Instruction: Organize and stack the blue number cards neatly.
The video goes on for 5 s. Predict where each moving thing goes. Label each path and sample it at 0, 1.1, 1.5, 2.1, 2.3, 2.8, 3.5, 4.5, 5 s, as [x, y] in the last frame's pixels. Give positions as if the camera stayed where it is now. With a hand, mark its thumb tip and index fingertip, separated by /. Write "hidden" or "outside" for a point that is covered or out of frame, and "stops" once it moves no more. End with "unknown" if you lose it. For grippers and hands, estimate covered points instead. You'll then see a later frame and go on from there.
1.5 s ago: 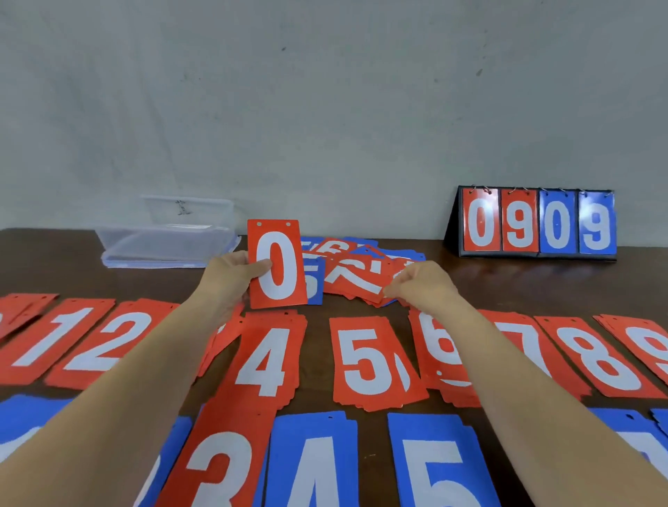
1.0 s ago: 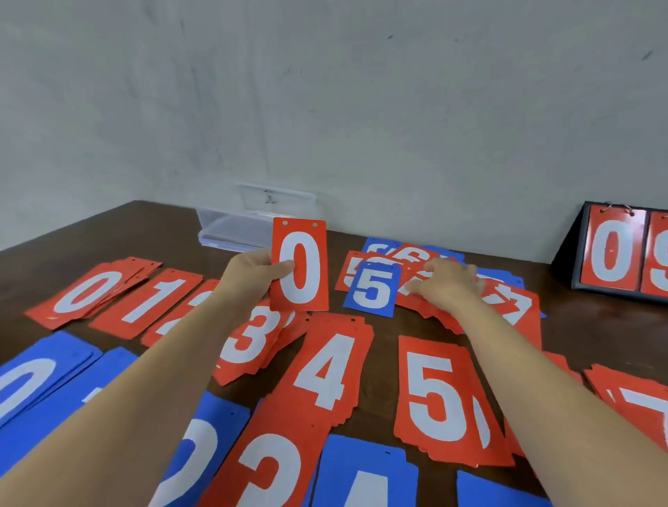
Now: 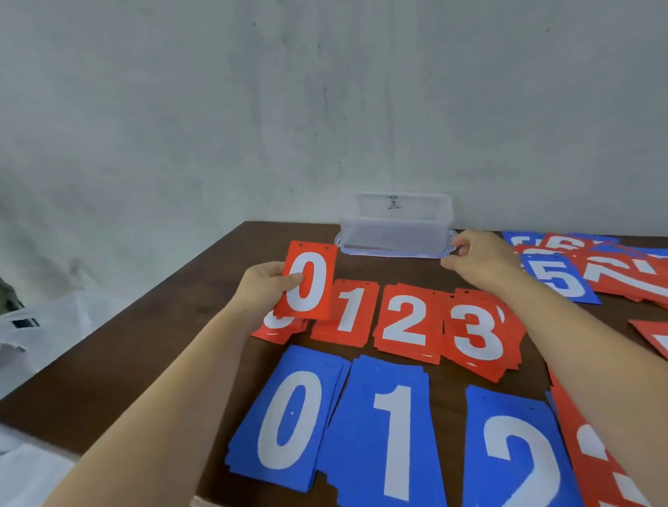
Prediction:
red 0 card: [307, 280] [287, 304] stops
blue 5 card: [558, 277] [558, 277] [558, 277] [540, 276] [540, 253] [534, 257] [663, 278] outside outside
red 7 card: [623, 276] [623, 276] [623, 276] [623, 276] [623, 276] [612, 278] outside outside outside
left hand: [302, 275]/[299, 272] [399, 270]/[393, 245] [484, 275]/[473, 252] [504, 273]/[487, 251] [548, 250]/[517, 244] [555, 253]/[541, 247] outside outside outside
right hand: [441, 259]/[450, 247] [527, 270]/[534, 250] [570, 267]/[601, 268] [553, 274]/[579, 257] [569, 251]/[563, 244] [616, 287]/[631, 262] outside outside outside

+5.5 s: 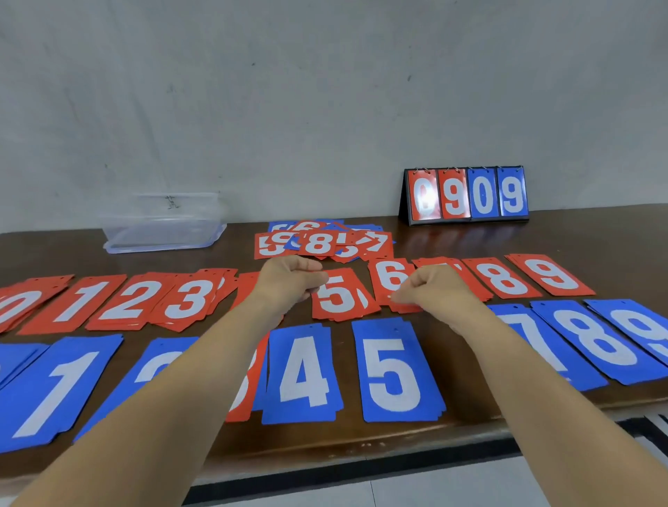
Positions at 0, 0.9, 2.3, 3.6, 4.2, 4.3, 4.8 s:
red 8 card: [318, 244] [317, 246] [264, 228] [331, 222] [374, 239] [372, 243] [386, 247]
red 7 card: hidden hidden [324, 243] [391, 232] [452, 275] [450, 275] [445, 280]
left hand: [325, 273]/[322, 266] [277, 240]/[275, 237] [265, 224]/[261, 225] [330, 216]/[324, 218] [377, 230]/[371, 234] [375, 235]/[368, 237] [388, 241]/[385, 239]
right hand: [389, 296]/[397, 296] [314, 248]/[330, 230] [333, 238]/[348, 229] [398, 207]/[397, 205] [449, 251]/[448, 241] [445, 256]/[445, 242] [433, 237]/[430, 233]

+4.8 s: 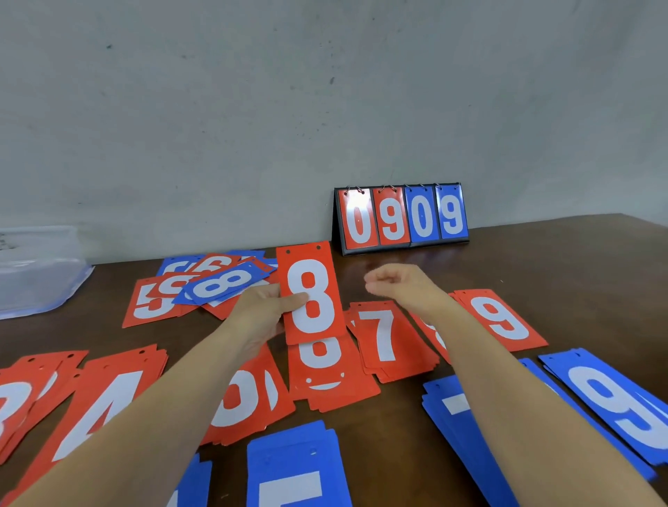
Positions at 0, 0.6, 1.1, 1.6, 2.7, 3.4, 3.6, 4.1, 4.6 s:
red 8 card: [310, 293] [447, 314] [444, 328] stops
blue 8 card: [221, 284] [221, 284] [221, 284] [221, 284] [181, 247] [144, 275] [142, 274] [146, 271] [199, 268]
red 7 card: hidden hidden hidden hidden [226, 274] [236, 274] [236, 272] [261, 251] [315, 269]
left hand: [307, 295]/[304, 290] [348, 295]/[346, 293] [323, 289]/[321, 287] [240, 287]/[234, 275] [182, 259]/[161, 251] [143, 279]/[141, 290] [143, 277]/[141, 287] [147, 272]/[144, 280] [201, 268]/[199, 272]
right hand: [365, 285]/[362, 278] [467, 309]/[468, 307] [458, 315]/[464, 321] [325, 270]/[326, 263] [226, 235]/[226, 235] [235, 280]/[276, 253] [257, 266]/[267, 257] [295, 235]/[289, 241] [338, 237]/[331, 232]

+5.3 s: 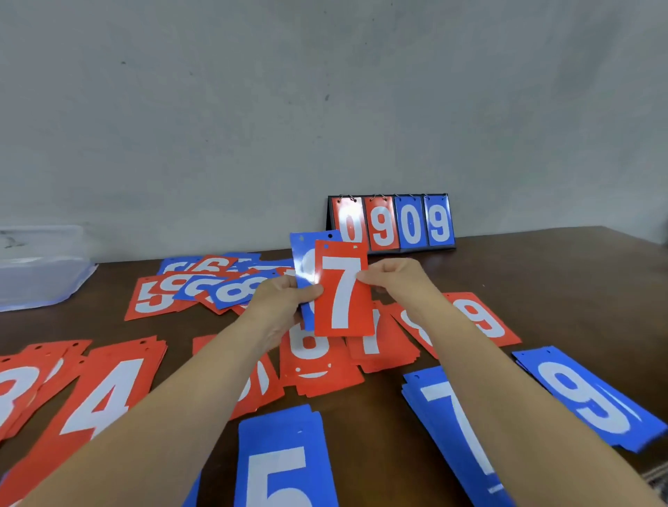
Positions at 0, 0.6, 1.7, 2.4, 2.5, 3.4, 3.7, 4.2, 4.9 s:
blue 8 card: [306, 270] [311, 286] [398, 301] [476, 386] stops
red 7 card: [342, 289] [438, 261] [375, 328] stops
blue 8 card: [240, 290] [240, 290] [240, 290] [240, 290] [240, 290] [240, 290] [246, 288] [252, 292] [235, 271]
left hand: [324, 289]/[319, 285] [328, 291]/[320, 290] [411, 302]/[402, 304] [416, 312]/[412, 310] [415, 314]/[408, 311] [252, 277]/[245, 275] [182, 278]/[174, 275] [148, 295]/[138, 289] [197, 261]/[184, 258]
right hand: [359, 272]/[361, 275] [463, 256]/[462, 261] [447, 302]/[447, 311] [537, 383]/[545, 393] [536, 390]/[554, 399] [346, 268]/[350, 266] [267, 269]/[293, 278] [254, 287]/[294, 269] [257, 241]/[255, 235]

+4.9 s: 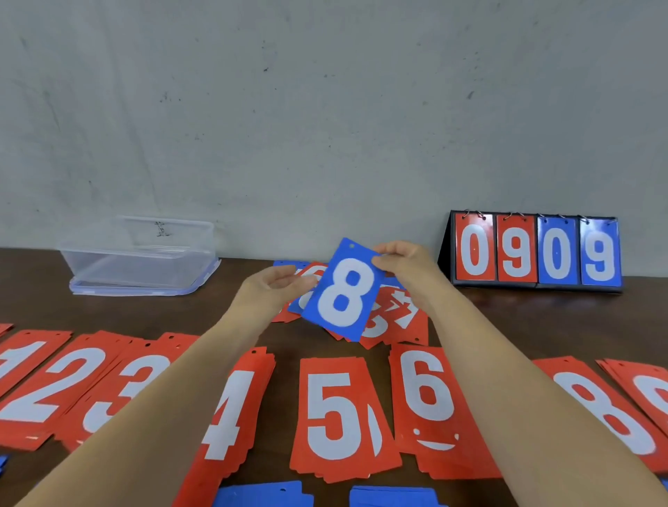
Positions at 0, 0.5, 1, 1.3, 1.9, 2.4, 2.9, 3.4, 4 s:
blue 8 card: [347, 290] [286, 298] [280, 302] [277, 303] [287, 298] [371, 302] [415, 320] [543, 384] outside
red 7 card: hidden [352, 310] [352, 310] [354, 310] [375, 268] [506, 387] [506, 395] stops
left hand: [315, 278]/[300, 271] [282, 296]/[277, 296] [274, 300]/[270, 301] [273, 300]/[267, 300] [281, 295]/[277, 294] [369, 302]/[361, 298] [413, 320]/[404, 315] [469, 327]/[462, 331] [499, 340]/[494, 337]
right hand: [374, 261]/[373, 254] [371, 295]/[397, 297] [358, 312]/[393, 294] [358, 312]/[396, 293] [406, 260]/[406, 259] [497, 342]/[493, 335] [486, 342]/[483, 339] [573, 372]/[571, 385] outside

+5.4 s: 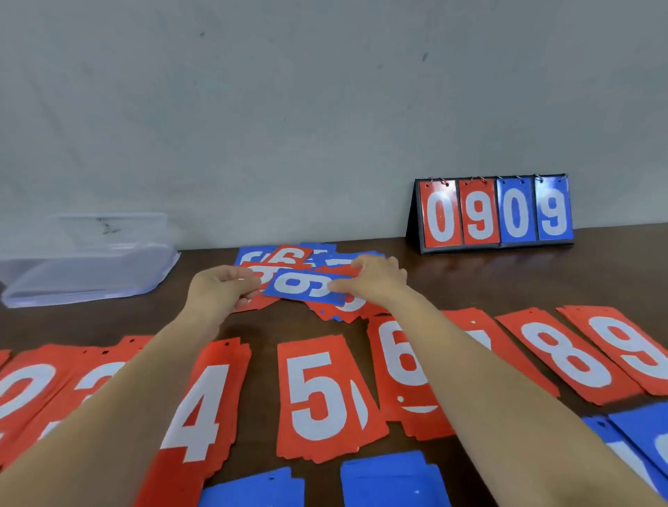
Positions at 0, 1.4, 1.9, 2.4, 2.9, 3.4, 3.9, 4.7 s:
blue 6 card: [309, 285] [219, 267] [210, 264] [262, 275] [252, 295] [285, 329] [375, 504] outside
red 2 card: hidden [307, 284] [311, 254] [293, 272] [288, 275] [327, 298] [378, 391] [319, 433]
left hand: [259, 281]/[253, 276] [219, 272]/[214, 279] [211, 275]/[193, 260] [276, 281]/[278, 286] [271, 284]/[269, 287] [296, 308]/[301, 311] [339, 406]/[349, 424] [280, 453]/[282, 461]
right hand: [327, 282]/[351, 268] [317, 293]/[335, 273] [339, 259]/[338, 240] [307, 243]/[310, 224] [317, 263]/[317, 271] [356, 282]/[363, 292] [417, 383]/[405, 385] [571, 501]/outside

